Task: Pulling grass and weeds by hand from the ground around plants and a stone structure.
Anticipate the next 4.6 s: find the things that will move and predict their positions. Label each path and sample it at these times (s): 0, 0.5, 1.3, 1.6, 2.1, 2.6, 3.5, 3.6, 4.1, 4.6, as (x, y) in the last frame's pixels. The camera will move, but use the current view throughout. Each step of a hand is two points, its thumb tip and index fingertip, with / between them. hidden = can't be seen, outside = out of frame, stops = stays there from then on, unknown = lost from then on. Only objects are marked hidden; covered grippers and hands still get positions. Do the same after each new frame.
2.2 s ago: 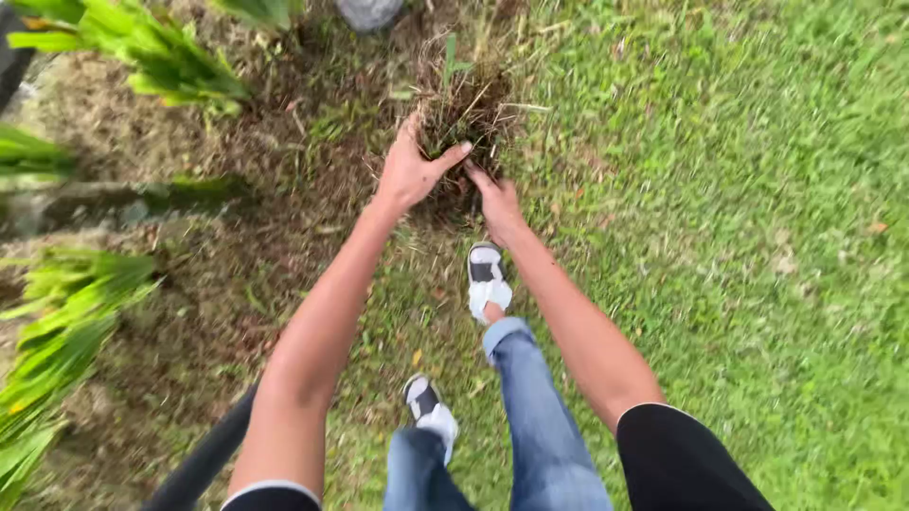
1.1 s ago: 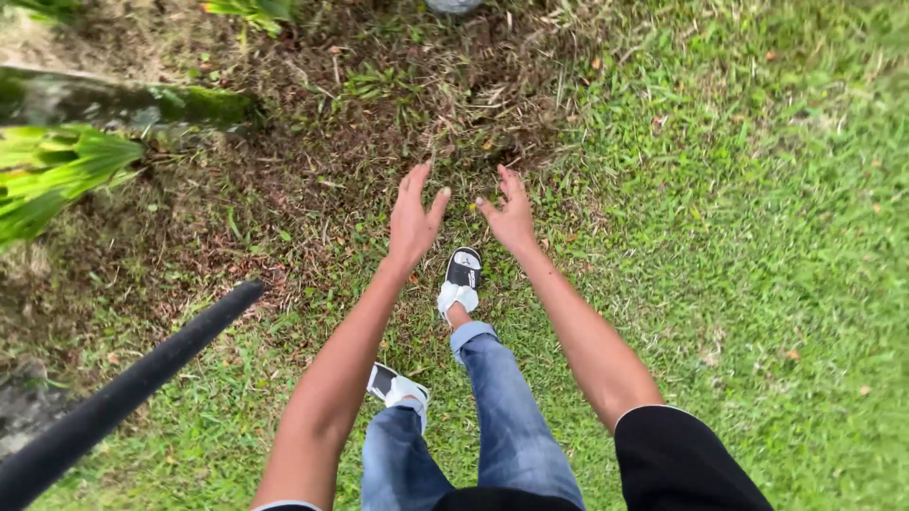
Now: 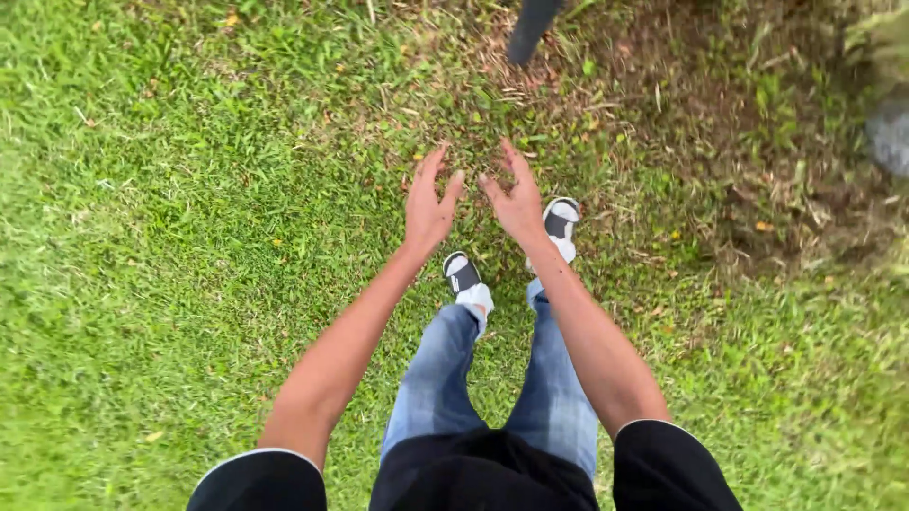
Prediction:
left hand: (460, 178)/(441, 146) (348, 79)/(325, 50) outside outside outside outside outside outside outside outside
right hand: (481, 178)/(504, 138) (411, 86)/(427, 44) outside outside outside outside outside outside outside outside

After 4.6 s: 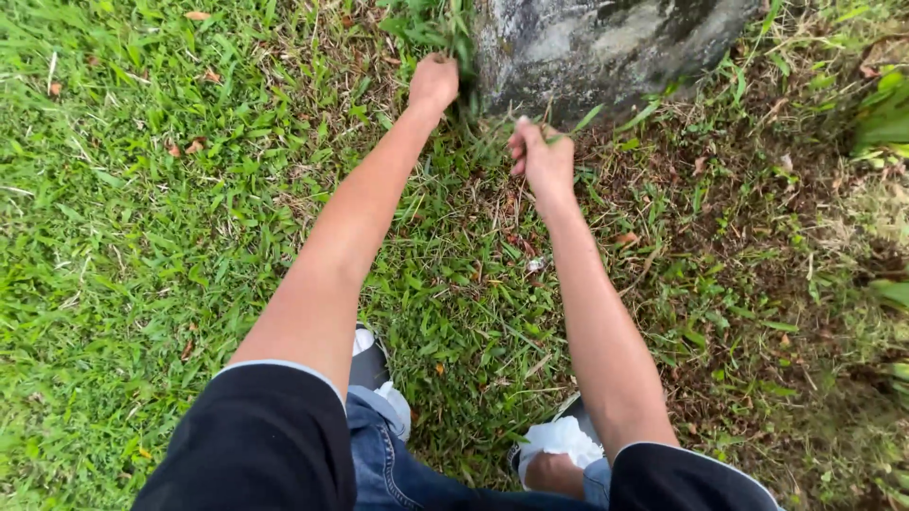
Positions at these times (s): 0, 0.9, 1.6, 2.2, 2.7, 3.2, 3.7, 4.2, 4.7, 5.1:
sprig of weeds with a dry leaf: hidden (402, 31) (477, 141) (508, 119) (653, 249) (610, 202) (639, 254) (646, 240) (670, 270) (679, 269)
long green grass stems: (528, 131) (496, 128) hidden hidden hidden hidden hidden hidden hidden hidden
handful of dry grass: hidden hidden hidden hidden hidden hidden hidden (671, 287) (711, 305) (813, 340)
left hand: (451, 61)/(451, 67) (398, 16)/(398, 37) (483, 183)/(491, 150) (524, 99)/(526, 95) (665, 246)/(661, 248) (629, 196)/(627, 190) (626, 289)/(654, 256) (655, 239)/(649, 230) (664, 277)/(690, 276) (697, 272)/(685, 261)
right hand: (523, 120)/(512, 141) (498, 136)/(506, 132) (565, 141)/(566, 158) (477, 238)/(485, 196) (674, 192)/(695, 196) (638, 242)/(644, 236) (646, 294)/(674, 267) (665, 298)/(673, 312) (688, 313)/(706, 311) (802, 329)/(808, 335)

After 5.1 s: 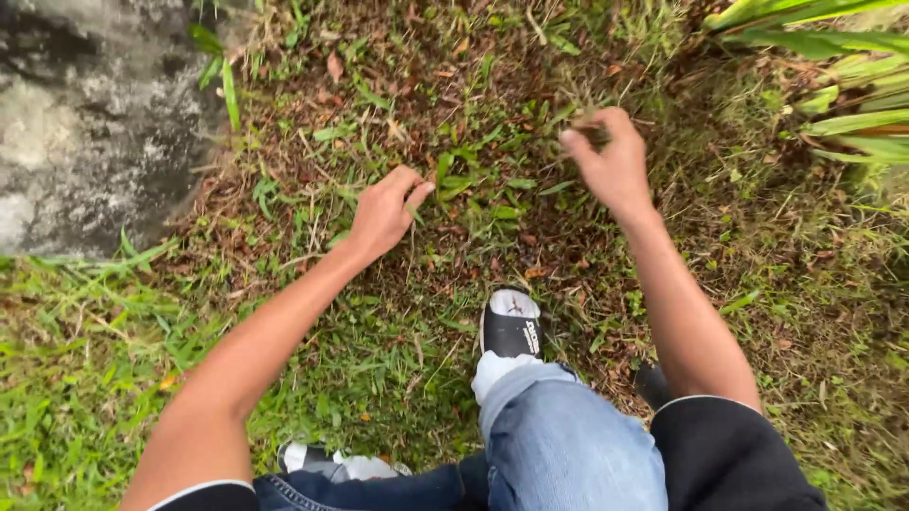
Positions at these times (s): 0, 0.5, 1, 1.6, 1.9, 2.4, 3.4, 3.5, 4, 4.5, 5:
sprig of weeds with a dry leaf: (418, 199) (376, 110) (363, 79) (215, 70) (301, 56) (266, 60) (179, 36) (175, 25) (217, 25) (264, 28) outside
handful of dry grass: (585, 131) (538, 51) (448, 43) (370, 5) outside outside outside outside outside outside outside
left hand: (433, 186)/(418, 184) (380, 71)/(389, 90) (385, 46)/(369, 51) (251, 44)/(232, 57) (314, 17)/(319, 29) (278, 25)/(279, 35) outside/(189, 10) outside outside outside/(284, 11) outside
right hand: (565, 134)/(581, 128) (529, 57)/(535, 63) (451, 51)/(455, 48) (386, 1)/outside outside outside outside outside outside outside outside

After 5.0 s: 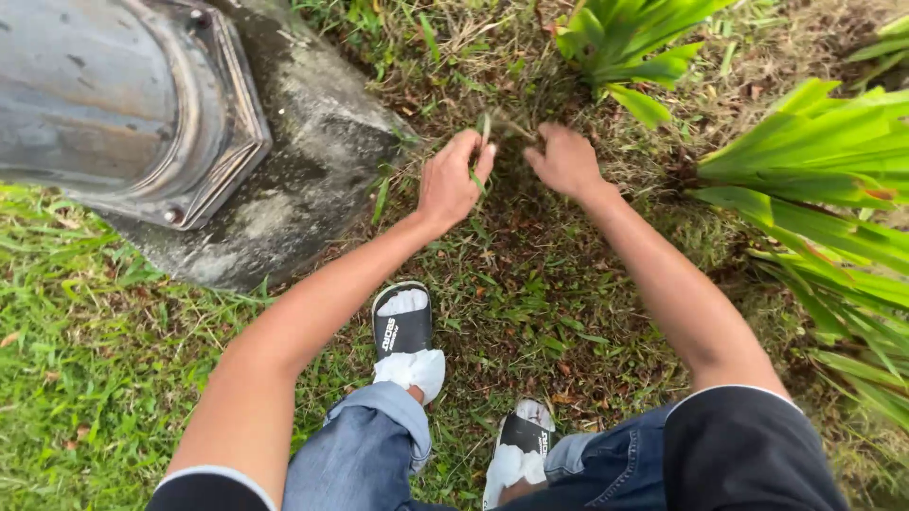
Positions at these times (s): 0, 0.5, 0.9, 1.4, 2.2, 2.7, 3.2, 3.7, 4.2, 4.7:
sprig of weeds with a dry leaf: (484, 135) (501, 109) (511, 94) (515, 146) (554, 115) (596, 137) (569, 138) (587, 154) (557, 153) (573, 171)
handful of dry grass: (523, 133) (554, 210) (575, 200) (543, 188) (603, 142) (610, 149) (617, 155) (645, 147) (633, 215) (612, 244)
left hand: (492, 147)/(478, 151) (558, 58)/(538, 25) (522, 102)/(513, 109) (514, 165)/(506, 157) (569, 141)/(555, 122) (603, 155)/(588, 141) (582, 153)/(566, 139) (587, 195)/(590, 162) (557, 168)/(551, 177) (576, 196)/(570, 190)
right hand: (526, 152)/(541, 138) (556, 235)/(558, 234) (572, 213)/(581, 206) (556, 200)/(556, 185) (596, 159)/(595, 160) (630, 101)/(665, 65) (609, 191)/(603, 171) (625, 185)/(620, 173) (596, 239)/(619, 216) (606, 253)/(600, 242)

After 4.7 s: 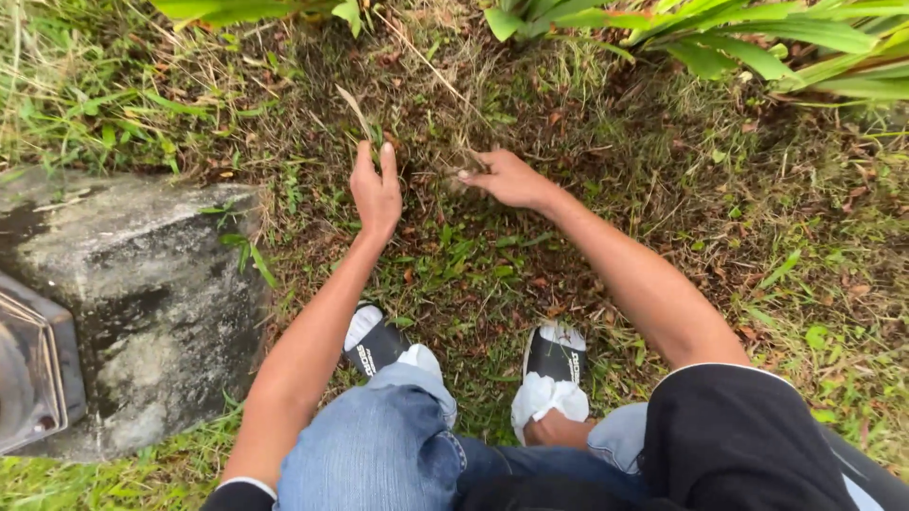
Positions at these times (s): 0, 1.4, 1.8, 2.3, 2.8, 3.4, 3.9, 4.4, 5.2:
sprig of weeds with a dry leaf: (369, 128) (389, 197) (357, 147) (372, 124) (369, 122) (382, 122) (421, 129) (437, 136) (438, 120)
handful of dry grass: (469, 159) (436, 153) (447, 143) (438, 141) (409, 127) (535, 87) (484, 125) (482, 110) (500, 140)
left hand: (387, 148)/(387, 143) (400, 212)/(378, 189) (368, 166)/(365, 168) (385, 134)/(380, 137) (378, 137)/(367, 136) (390, 141)/(387, 141) (429, 146)/(423, 142) (442, 151)/(429, 145) (444, 138)/(437, 146)
right hand: (465, 173)/(460, 165) (424, 193)/(438, 163) (438, 163)/(453, 181) (425, 164)/(434, 146) (401, 154)/(402, 134) (513, 92)/(515, 85) (481, 133)/(487, 132) (463, 128)/(477, 130) (487, 141)/(486, 157)

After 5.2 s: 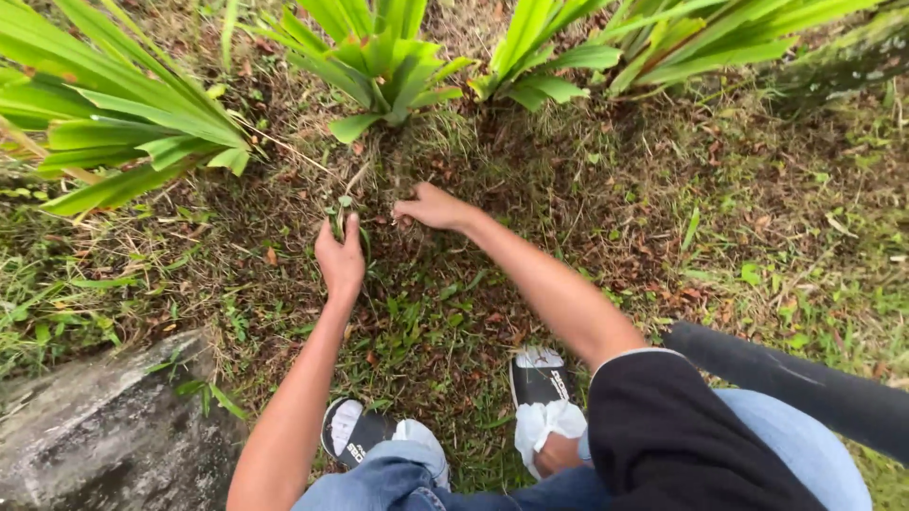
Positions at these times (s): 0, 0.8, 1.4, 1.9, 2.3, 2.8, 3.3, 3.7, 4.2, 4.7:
sprig of weeds with a dry leaf: (344, 204) (471, 168) (523, 225) (481, 181) (522, 179) (508, 179) (505, 185) (504, 189) (501, 195) (506, 208)
handful of dry grass: (406, 202) (524, 120) (616, 177) (625, 209) (591, 187) (574, 227) (542, 199) (591, 251) (655, 288) (537, 249)
left hand: (353, 217)/(351, 225) (464, 177)/(453, 174) (529, 234)/(513, 198) (484, 201)/(463, 202) (531, 194)/(512, 198) (514, 195)/(497, 204) (515, 200)/(499, 202) (510, 203)/(496, 219) (508, 211)/(494, 221) (510, 226)/(493, 237)
right hand: (395, 206)/(400, 219) (517, 127)/(520, 121) (608, 182)/(624, 159) (600, 216)/(597, 224) (559, 194)/(600, 179) (554, 231)/(564, 221) (524, 213)/(525, 220) (582, 245)/(572, 252) (641, 277)/(639, 286) (520, 278)/(525, 253)

